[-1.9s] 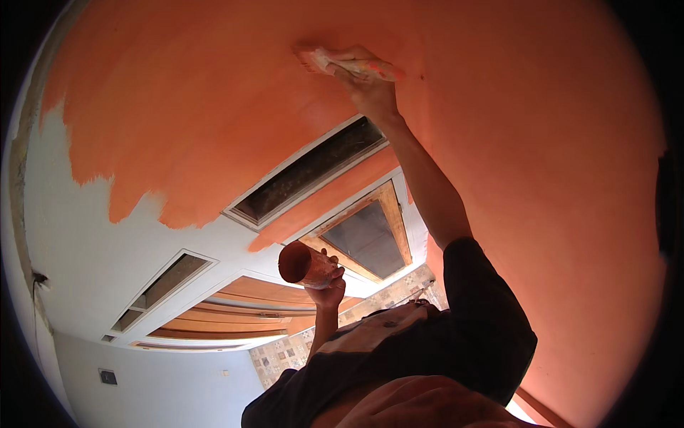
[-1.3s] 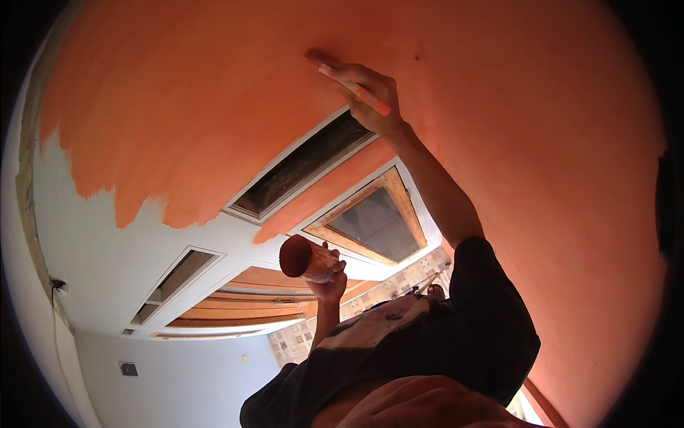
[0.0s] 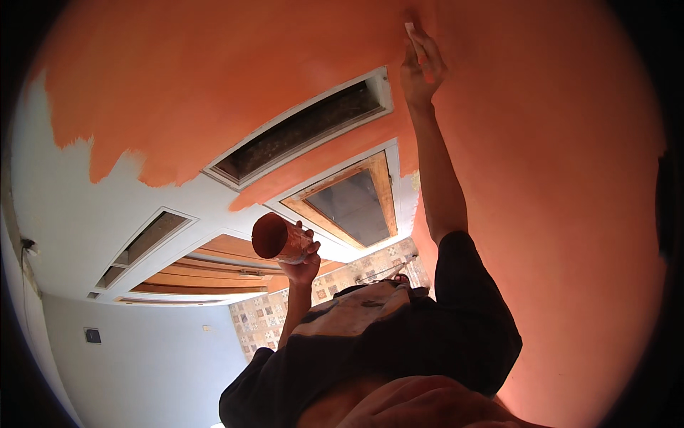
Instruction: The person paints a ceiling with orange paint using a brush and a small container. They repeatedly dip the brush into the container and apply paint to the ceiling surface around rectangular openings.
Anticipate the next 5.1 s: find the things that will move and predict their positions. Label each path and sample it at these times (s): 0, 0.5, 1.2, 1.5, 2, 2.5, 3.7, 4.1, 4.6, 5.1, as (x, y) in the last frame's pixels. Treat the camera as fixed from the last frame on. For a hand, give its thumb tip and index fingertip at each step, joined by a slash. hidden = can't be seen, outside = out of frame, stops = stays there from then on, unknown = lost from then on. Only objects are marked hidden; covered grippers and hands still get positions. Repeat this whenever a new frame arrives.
wide paintbrush: (418, 47) (450, 33) (371, 17) (392, 42) (280, 148) (354, 180) (345, 199) (322, 216) (319, 213) (314, 216)
small paint container: (281, 240) (281, 247) (276, 246) (270, 257) (277, 246) (304, 236) (315, 242) stops
left hand: (275, 240)/(298, 223) (273, 247)/(295, 228) (266, 247)/(286, 227) (261, 260)/(279, 240) (268, 249)/(284, 232) (287, 236)/(313, 225) (291, 242)/(317, 233) (286, 245)/(310, 234) stops
right hand: (410, 37)/(408, 30) (438, 28)/(442, 23) (361, 9)/(369, 5) (386, 43)/(384, 29) (274, 156)/(276, 142) (362, 172)/(364, 169) (359, 185)/(355, 183) (326, 207)/(327, 200) (320, 204)/(324, 193) (315, 209)/(318, 195)

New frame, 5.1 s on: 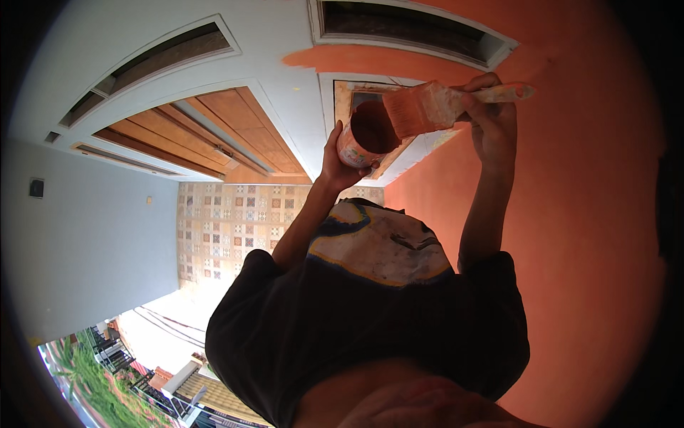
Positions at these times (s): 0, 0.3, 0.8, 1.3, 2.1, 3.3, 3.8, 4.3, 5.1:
wide paintbrush: (452, 103) (448, 102) (418, 120) (423, 130) (416, 131) (415, 131) (428, 127) (441, 123) (433, 113)
small paint container: (368, 135) (368, 135) (372, 144) (375, 146) (378, 145) (377, 146) (392, 139) stops
left hand: (341, 121)/(373, 123) (336, 120)/(371, 121) (339, 124)/(376, 128) (345, 128)/(374, 134) (349, 126)/(380, 129) (339, 125)/(378, 125) (356, 123)/(386, 126) (352, 122)/(379, 123) (345, 129)/(367, 121)
right hand: (463, 97)/(469, 88) (459, 92)/(466, 87) (405, 119)/(414, 119) (408, 130)/(417, 131) (406, 133)/(416, 131) (402, 133)/(410, 125) (416, 127)/(422, 116) (424, 120)/(429, 114) (414, 108)/(425, 111)

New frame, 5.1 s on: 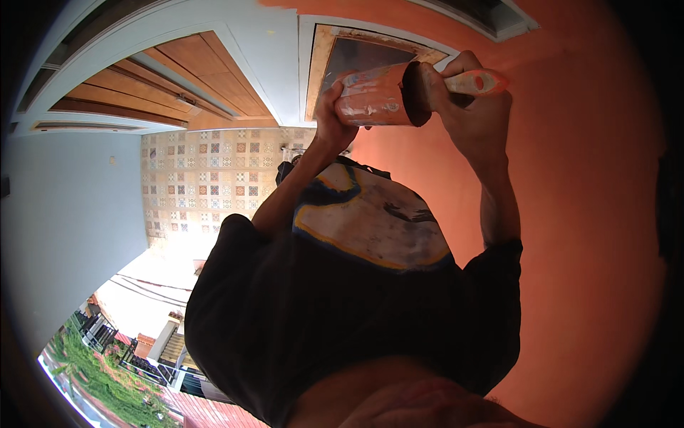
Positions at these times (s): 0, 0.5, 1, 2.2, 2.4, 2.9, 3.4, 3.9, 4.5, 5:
wide paintbrush: (451, 86) (436, 94) (439, 96) (443, 72) (445, 79) (466, 78) (447, 79) (426, 81) (484, 80) (513, 105)
small paint container: (383, 96) (372, 90) (372, 98) (369, 92) (373, 92) (373, 89) (359, 80) (355, 82) (363, 72) (338, 80)
left hand: (333, 82)/(358, 73) (322, 79)/(357, 76) (321, 80)/(357, 78) (318, 79)/(355, 75) (319, 80)/(355, 76) (321, 79)/(354, 76) (316, 74)/(353, 70) (318, 69)/(354, 70) (330, 64)/(365, 61) (314, 74)/(350, 68)
right hand: (430, 75)/(443, 81) (424, 96)/(425, 85) (436, 110)/(433, 106) (437, 69)/(441, 67) (429, 72)/(434, 74) (462, 68)/(467, 72) (470, 74)/(474, 79) (444, 79)/(440, 77) (499, 86)/(498, 80) (523, 115)/(523, 108)

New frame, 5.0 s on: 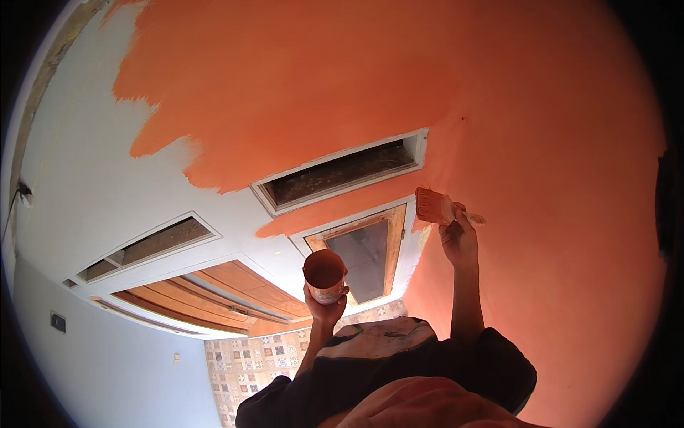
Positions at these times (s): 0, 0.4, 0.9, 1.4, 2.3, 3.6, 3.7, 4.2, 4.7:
wide paintbrush: (448, 210) (460, 209) (432, 132) (309, 100) (413, 69) (193, 163) (194, 159) (345, 88) (236, 129)
small paint container: (325, 276) (323, 274) (323, 270) (305, 274) (298, 272) (286, 288) (284, 288) (281, 288) (281, 294)
left hand: (308, 278)/(329, 265) (306, 275)/(332, 262) (308, 272)/(334, 258) (292, 278)/(312, 262) (285, 277)/(306, 262) (274, 292)/(292, 276) (273, 293)/(291, 276) (269, 292)/(285, 277) (269, 299)/(286, 282)
right hand: (459, 209)/(457, 204) (471, 209)/(468, 202) (440, 131)/(440, 119) (302, 102)/(311, 88) (401, 66)/(403, 58) (200, 159)/(191, 156) (195, 155)/(190, 152) (325, 87)/(324, 76) (232, 129)/(229, 124)

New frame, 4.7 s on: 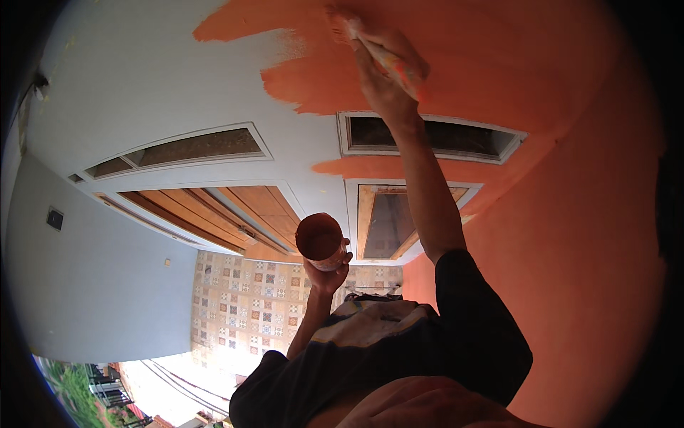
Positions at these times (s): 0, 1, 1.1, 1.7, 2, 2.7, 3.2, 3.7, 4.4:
wide paintbrush: (370, 45) (566, 103) (560, 99) (509, 71) (543, 92) (586, 120) (529, 74) (485, 89) (547, 87)
small paint container: (322, 242) (337, 236) (338, 235) (341, 236) (343, 232) (360, 222) (362, 219) (358, 220) (354, 226)
left hand: (306, 243)/(332, 230) (322, 236)/(351, 224) (323, 235)/(352, 224) (326, 236)/(356, 225) (328, 233)/(357, 223) (351, 221)/(379, 216) (354, 219)/(382, 212) (351, 222)/(380, 214) (344, 227)/(374, 219)
right hand: (361, 44)/(366, 35) (559, 91)/(566, 91) (543, 85)/(553, 84) (500, 63)/(504, 59) (527, 83)/(536, 74) (573, 105)/(584, 104) (524, 69)/(530, 63) (483, 86)/(496, 70) (541, 81)/(553, 73)

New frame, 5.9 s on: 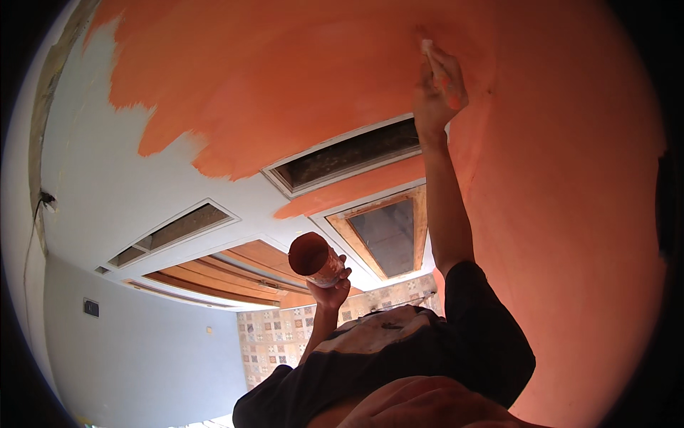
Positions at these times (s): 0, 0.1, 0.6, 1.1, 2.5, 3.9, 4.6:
wide paintbrush: (434, 62) (351, 91) (467, 67) (284, 111) (432, 224) (425, 259) (409, 256)
small paint container: (315, 259) (315, 260) (313, 266) (312, 266) (353, 262) (384, 274) (388, 270)
left hand: (308, 263)/(330, 249) (307, 264)/(328, 249) (304, 269)/(324, 254) (304, 271)/(322, 256) (327, 259)/(356, 253) (352, 264)/(380, 258) (352, 260)/(383, 250)
right hand: (419, 61)/(421, 49) (354, 92)/(349, 77) (453, 58)/(451, 50) (280, 109)/(276, 101) (443, 219)/(438, 216) (414, 261)/(420, 255) (399, 259)/(404, 255)

